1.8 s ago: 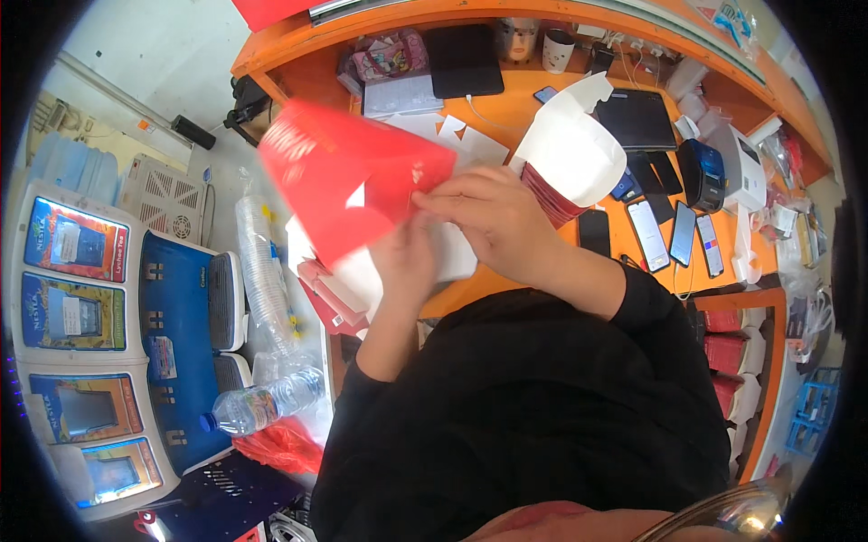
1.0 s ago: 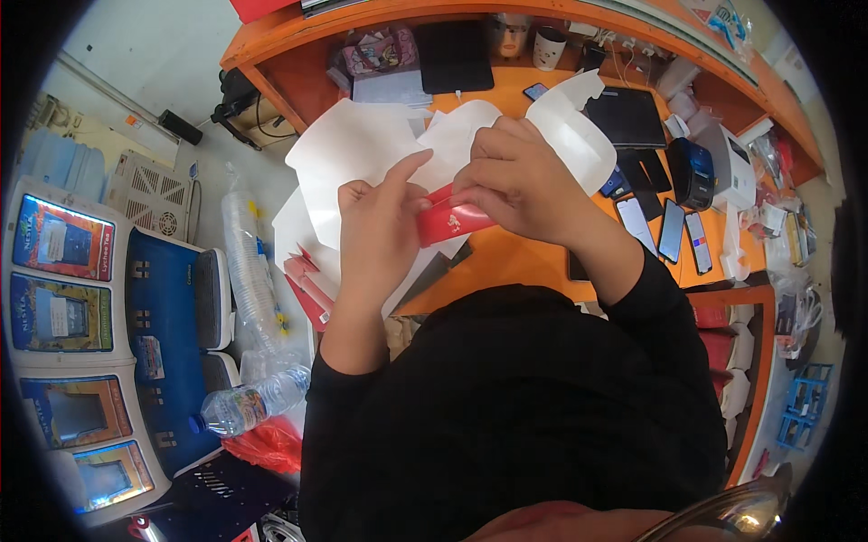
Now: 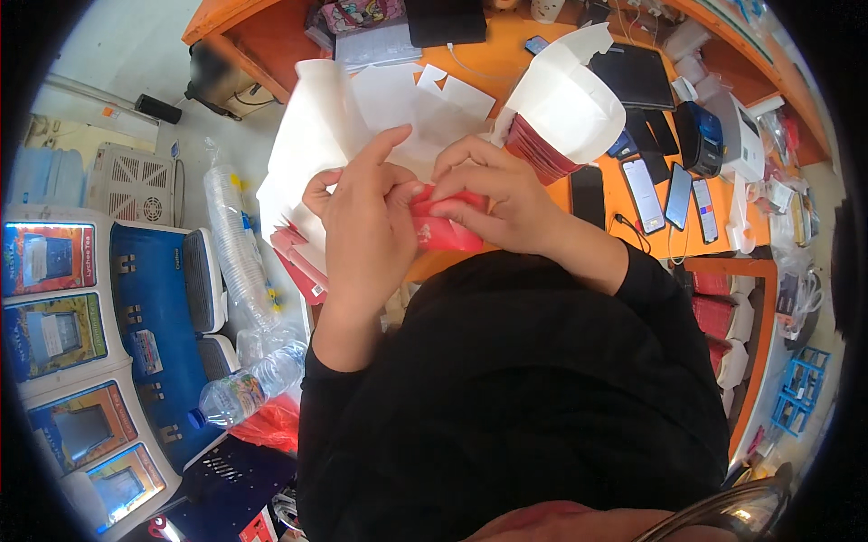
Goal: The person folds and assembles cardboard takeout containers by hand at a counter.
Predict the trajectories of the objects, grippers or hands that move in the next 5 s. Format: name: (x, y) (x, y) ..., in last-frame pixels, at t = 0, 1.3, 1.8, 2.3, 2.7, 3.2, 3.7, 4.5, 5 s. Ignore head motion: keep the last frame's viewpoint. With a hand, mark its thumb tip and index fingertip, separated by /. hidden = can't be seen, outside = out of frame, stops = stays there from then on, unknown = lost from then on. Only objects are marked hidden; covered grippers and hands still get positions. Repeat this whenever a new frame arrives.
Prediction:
red and white cardboard takeout box: (380, 169) (531, 141) (646, 73) (578, 84) (578, 85) (572, 83) (563, 89) stops
red and white cardboard takeout box: (414, 108) (414, 108) (414, 108) (414, 108) (414, 108) (414, 108) (406, 116) (377, 168) (399, 160)
left hand: (407, 185)/(416, 136) (479, 207)/(387, 159) (558, 174)/(567, 150) (555, 172)/(548, 159) (542, 166)/(545, 162) (541, 161)/(548, 156) (503, 239)/(502, 227) (377, 206)/(379, 206) (386, 200)/(401, 198)
right hand: (440, 212)/(438, 199) (659, 195)/(624, 141) (646, 115)/(645, 95) (555, 139)/(556, 134) (545, 138)/(548, 138) (525, 143)/(540, 142) (435, 181)/(428, 159) (442, 200)/(432, 178) (410, 186)/(404, 184)

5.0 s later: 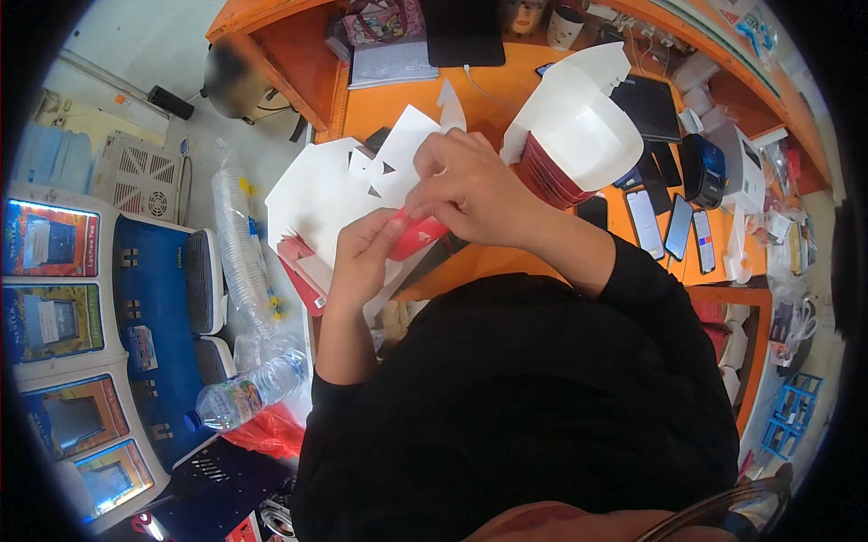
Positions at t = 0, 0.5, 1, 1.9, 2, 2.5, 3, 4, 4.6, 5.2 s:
red and white cardboard takeout box: (414, 183) (430, 178) (361, 177) (413, 207) (414, 212) (376, 213) (445, 235) (466, 264) (484, 199) (550, 168)
left hand: (398, 221)/(412, 220) (416, 281)/(428, 242) (375, 195)/(396, 170) (412, 253)/(419, 253) (417, 253)/(427, 253) (421, 241)/(428, 238) (351, 217)/(345, 212) (433, 269)/(420, 265) (399, 221)/(418, 155) (511, 282)/(408, 131)
right hand: (424, 211)/(418, 209) (505, 73)/(475, 50) (451, 268)/(431, 221) (442, 210)/(442, 202) (438, 222)/(438, 219) (439, 219)/(442, 179) (517, 220)/(511, 170) (507, 265)/(519, 212) (581, 180)/(555, 155) (658, 276)/(663, 138)

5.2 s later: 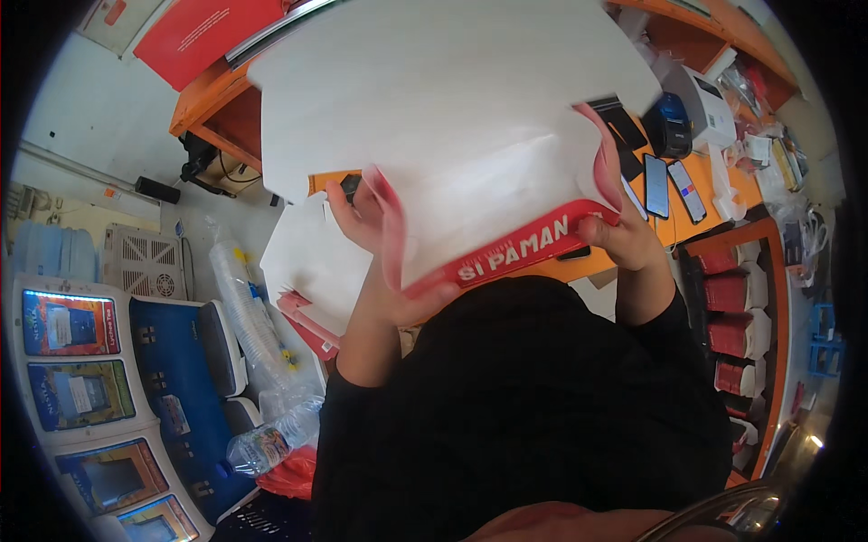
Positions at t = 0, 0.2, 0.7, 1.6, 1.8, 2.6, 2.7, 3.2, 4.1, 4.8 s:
red and white cardboard takeout box: (468, 169) (475, 138) (622, 76) (513, 102) (516, 103) (507, 112) stops
red and white cardboard takeout box: (315, 264) (315, 264) (315, 264) (315, 264) (315, 264) (315, 264) (315, 264) (326, 232) (324, 238) (277, 228)
left hand: (463, 283)/(335, 177) (498, 247)/(369, 154) (542, 201)/(515, 143) (516, 190)/(512, 186) (516, 193)/(516, 187) (379, 212)/(344, 223) (371, 223)/(341, 238) (381, 239)/(381, 248) (351, 249)/(356, 245) (370, 249)/(383, 235)
right hand: (590, 234)/(577, 101) (598, 196)/(612, 81) (608, 120)/(604, 112) (507, 167)/(512, 168) (497, 172)/(511, 175) (483, 219)/(470, 205) (467, 231)/(455, 218) (448, 253)/(435, 244) (447, 255)/(429, 237) (395, 256)/(371, 219)

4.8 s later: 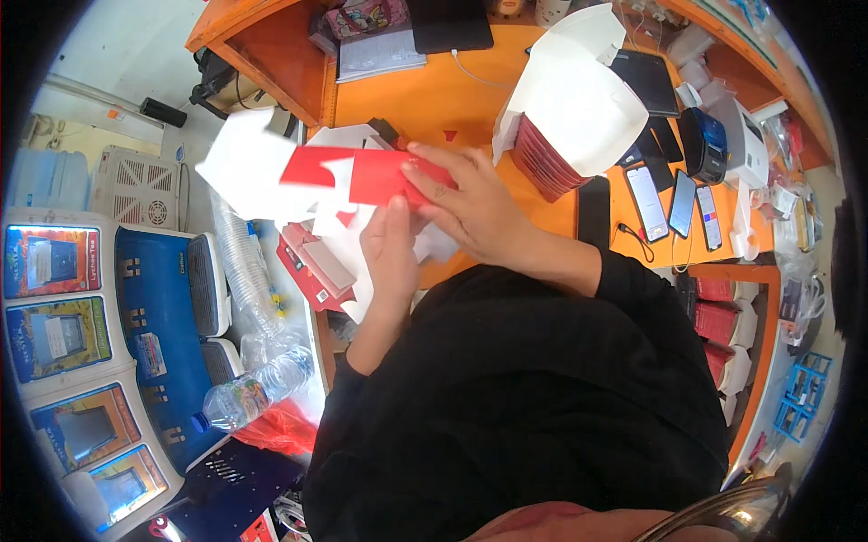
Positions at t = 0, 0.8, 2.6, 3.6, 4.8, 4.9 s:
red and white cardboard takeout box: (339, 179) (396, 173) (341, 206) (284, 185) (326, 146) (354, 162)
left hand: (397, 205)/(413, 191) (412, 219)/(404, 203) (247, 195)/(264, 167) (277, 202)/(287, 174) (384, 196)/(380, 175) (384, 210)/(393, 181)
right hand: (424, 217)/(406, 172) (438, 166)/(438, 160) (448, 178)/(425, 137) (420, 180)/(407, 169) (417, 173)/(392, 156) (417, 174)/(405, 153)

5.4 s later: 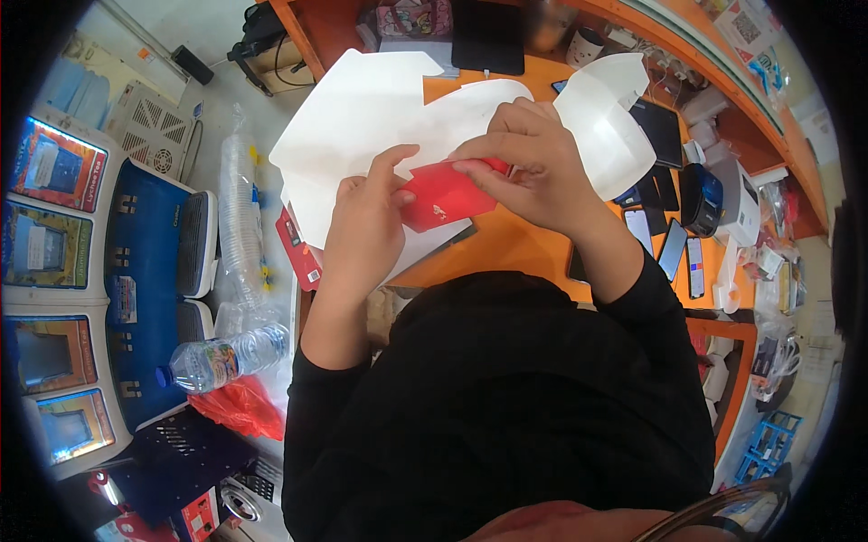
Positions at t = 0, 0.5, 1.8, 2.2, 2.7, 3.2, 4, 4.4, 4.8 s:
red and white cardboard takeout box: (400, 149) (406, 184) (478, 154) (741, 142) (639, 98) (616, 114) (613, 134) (605, 129) (605, 129)
left hand: (398, 197)/(413, 154) (415, 208)/(439, 160) (454, 215)/(375, 166) (552, 176)/(513, 84) (564, 196)/(571, 180) (561, 195)/(567, 188) (564, 204)/(567, 206) (556, 205)/(558, 203) (417, 160)/(387, 167)
right hand: (469, 168)/(466, 160) (464, 205)/(463, 195) (538, 151)/(498, 138) (762, 230)/(761, 143) (582, 155)/(588, 146) (572, 165)/(577, 163) (635, 124)/(633, 137) (652, 130)/(644, 132) (643, 177)/(623, 163)

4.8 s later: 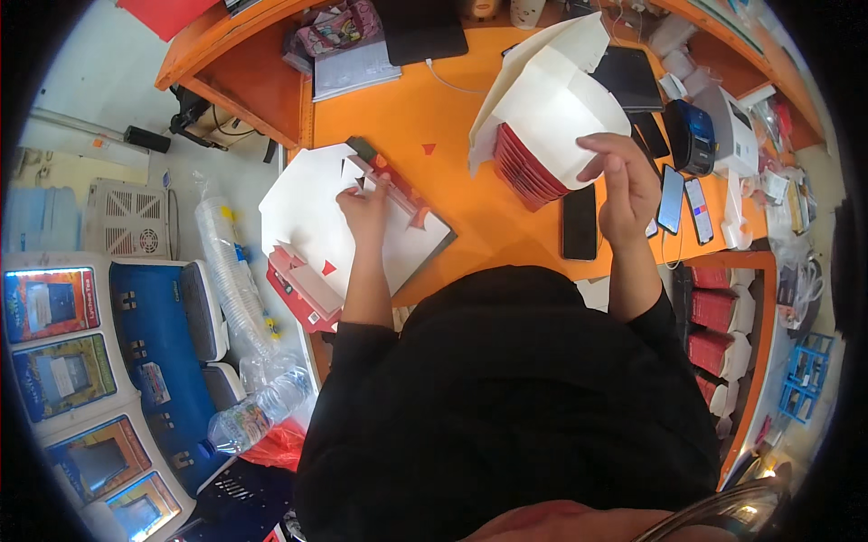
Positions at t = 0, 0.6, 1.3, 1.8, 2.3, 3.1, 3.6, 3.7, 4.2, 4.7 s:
red and white cardboard takeout box: (339, 224) (324, 204) (283, 189) (357, 141) (382, 173) (312, 172) (312, 263) (323, 243) (265, 203) (279, 235)
left hand: (380, 176)/(355, 189) (320, 201)/(332, 200) (344, 208)/(368, 190) (376, 231)/(386, 213) (370, 234)/(369, 216) (395, 206)/(381, 202) (235, 213)/(254, 186) (214, 216)/(235, 183) (264, 228)/(254, 192) (267, 238)/(265, 212)
right hand: (612, 155)/(587, 142) (453, 248)/(435, 227) (404, 238)/(367, 185) (415, 161)/(397, 96) (418, 168)/(411, 144) (393, 191)/(409, 136) (410, 187)/(403, 116) (426, 163)/(413, 105) (378, 191)/(370, 171) (436, 167)/(434, 156)

